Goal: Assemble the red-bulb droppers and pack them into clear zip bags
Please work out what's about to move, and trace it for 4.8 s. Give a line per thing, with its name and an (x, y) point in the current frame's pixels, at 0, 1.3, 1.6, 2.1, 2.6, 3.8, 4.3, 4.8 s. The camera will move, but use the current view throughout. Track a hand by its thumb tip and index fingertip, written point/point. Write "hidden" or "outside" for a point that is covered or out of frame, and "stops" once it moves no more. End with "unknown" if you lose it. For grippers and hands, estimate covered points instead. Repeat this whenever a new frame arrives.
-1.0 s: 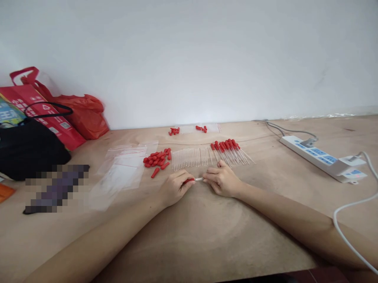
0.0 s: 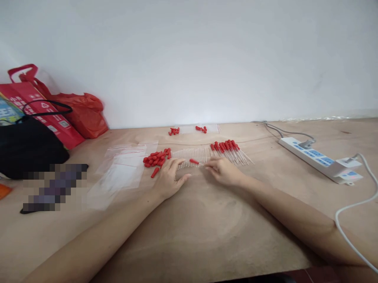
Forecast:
red rubber bulb: (155, 172) (169, 166) (184, 174) (187, 171) (187, 176) (191, 180) (209, 145) (208, 146)
clear glass dropper tube: hidden (206, 157) (207, 164) (199, 172) (198, 176) (198, 180) (214, 153) (211, 153)
left hand: (188, 174)/(185, 164) (172, 169)/(178, 165) (185, 176)/(185, 175) (187, 172)/(185, 171) (190, 178)/(193, 177) (194, 182)/(193, 181) (188, 181)/(192, 178) unknown
right hand: (208, 168)/(205, 169) (212, 152)/(213, 154) (211, 167)/(211, 169) (206, 174)/(206, 176) (204, 178)/(205, 180) (199, 181)/(202, 181) (213, 152)/(214, 149) (209, 151)/(211, 152)

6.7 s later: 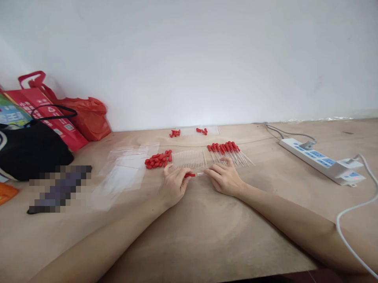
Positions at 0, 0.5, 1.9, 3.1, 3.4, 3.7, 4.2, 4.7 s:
red rubber bulb: (190, 175) (191, 176) (193, 182) (212, 147) hidden hidden hidden hidden
clear glass dropper tube: (201, 174) (199, 175) (198, 182) hidden hidden hidden hidden hidden
red rubber bulb: hidden hidden hidden hidden hidden (162, 164) (190, 180) (192, 177)
clear glass dropper tube: hidden hidden hidden hidden (203, 160) (202, 159) (202, 153) (202, 177)
left hand: (189, 177)/(193, 175) (193, 178)/(195, 177) (194, 183)/(195, 185) (187, 179)/(188, 176) (168, 164)/(163, 164) (168, 164)/(162, 165) (190, 184)/(192, 178) (193, 178)/(195, 178)
right hand: (210, 174)/(205, 174) (209, 176)/(203, 176) (202, 182)/(201, 184) (212, 151)/(214, 154) (204, 153)/(208, 155) (204, 154)/(207, 157) (203, 153)/(205, 154) (209, 179)/(207, 180)

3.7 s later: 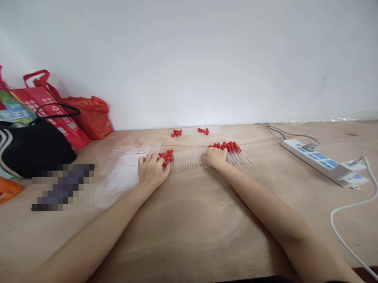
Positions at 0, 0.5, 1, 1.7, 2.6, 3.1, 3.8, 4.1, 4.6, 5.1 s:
red rubber bulb: (164, 164) (192, 179) (194, 176) (193, 180) (192, 183) (233, 145) hidden hidden hidden hidden
clear glass dropper tube: (204, 159) (204, 153) (203, 176) (200, 179) (200, 182) (237, 153) hidden hidden hidden hidden
red rubber bulb: hidden hidden hidden hidden hidden hidden hidden (167, 159) (191, 170) (193, 181)
clear glass dropper tube: hidden hidden hidden hidden hidden hidden (204, 159) (201, 159) (201, 153) (209, 171)
left hand: (170, 163)/(164, 164) (192, 184)/(193, 177) (195, 178)/(197, 178) (196, 181)/(198, 182) (197, 184)/(196, 183) (191, 180)/(193, 177) (172, 158)/(169, 159) (172, 159)/(169, 160) (186, 172)/(186, 171) (199, 184)/(199, 177)
right hand: (206, 154)/(209, 157) (204, 153)/(207, 154) (211, 179)/(209, 179) (206, 179)/(204, 181) (203, 184)/(203, 183) (231, 150)/(233, 149) (205, 154)/(209, 158) (201, 155)/(207, 158) (203, 153)/(206, 157) (214, 174)/(214, 175)

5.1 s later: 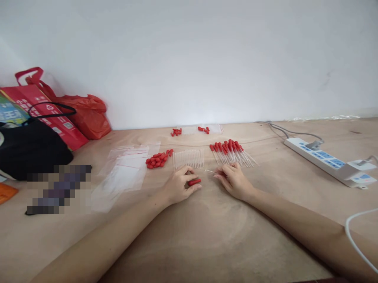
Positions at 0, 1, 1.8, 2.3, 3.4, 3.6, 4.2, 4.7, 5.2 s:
red rubber bulb: (194, 182) (196, 180) (195, 184) (220, 144) hidden hidden hidden hidden hidden
clear glass dropper tube: (210, 171) (204, 180) (202, 183) (225, 153) hidden hidden hidden hidden hidden
red rubber bulb: hidden hidden hidden hidden (161, 160) (162, 158) (194, 179) (194, 177) (195, 182)
clear glass dropper tube: hidden hidden hidden hidden (202, 159) (201, 158) (212, 166) (204, 177) (203, 182)
left hand: (200, 185)/(200, 178) (198, 180)/(198, 183) (199, 183)/(197, 186) (189, 175)/(189, 170) (164, 159)/(162, 158) (166, 157)/(165, 157) (196, 181)/(198, 178) (195, 178)/(197, 180) (197, 183)/(199, 186)
right hand: (216, 175)/(216, 176) (211, 181)/(208, 182) (205, 183)/(205, 187) (223, 153)/(222, 152) (203, 154)/(206, 155) (202, 153)/(205, 156) (217, 170)/(216, 171) (210, 180)/(206, 178) (209, 182)/(203, 181)

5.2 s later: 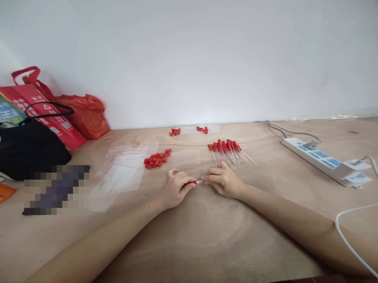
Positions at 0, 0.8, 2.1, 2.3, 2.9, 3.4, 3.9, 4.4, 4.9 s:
red rubber bulb: hidden hidden (168, 148) (169, 141) (184, 180) (188, 176) (188, 178) (189, 182) (190, 187)
clear glass dropper tube: hidden hidden (197, 159) (196, 156) (204, 170) (198, 175) (196, 177) (197, 181) (197, 185)
left hand: (194, 183)/(197, 186) (197, 185)/(196, 187) (173, 149)/(169, 152) (172, 144)/(171, 145) (182, 185)/(185, 178) (188, 178)/(189, 179) (190, 180)/(193, 182) (192, 184)/(192, 187) (194, 187)/(194, 189)
right hand: (206, 182)/(201, 181) (201, 185)/(201, 186) (198, 155)/(202, 157) (198, 154)/(201, 157) (210, 174)/(208, 174) (206, 179)/(203, 178) (204, 180)/(199, 179) (208, 178)/(200, 181) (200, 184)/(201, 188)

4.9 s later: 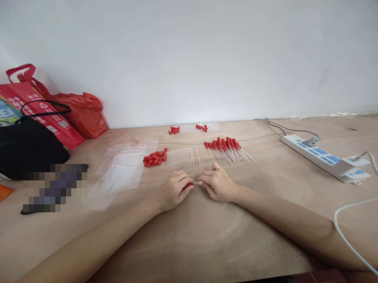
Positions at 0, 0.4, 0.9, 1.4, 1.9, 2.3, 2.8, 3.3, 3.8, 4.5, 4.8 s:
red rubber bulb: (190, 185) (205, 146) (211, 143) hidden hidden hidden hidden hidden hidden hidden hidden
clear glass dropper tube: (197, 183) (212, 153) (215, 150) hidden hidden hidden hidden hidden hidden hidden hidden
red rubber bulb: hidden hidden hidden hidden hidden (163, 143) (184, 177) (188, 175) (188, 181) (187, 185) (187, 185)
clear glass dropper tube: (197, 156) (197, 156) (197, 156) (197, 155) (197, 153) (210, 161) (200, 172) (196, 175) (195, 180) (194, 184) (194, 184)
left hand: (193, 185)/(193, 187) (185, 176)/(183, 165) (186, 178)/(185, 171) (182, 175)/(181, 175) unknown
right hand: (200, 182)/(201, 186) (211, 154)/(210, 153) (212, 146)/(215, 146) (199, 153)/(203, 153) (200, 154)/(203, 156) (213, 165)/(216, 168) (208, 175)/(203, 174) (204, 178)/(200, 177) (202, 180)/(197, 180) (199, 183)/(199, 186) (195, 183)/(197, 188)

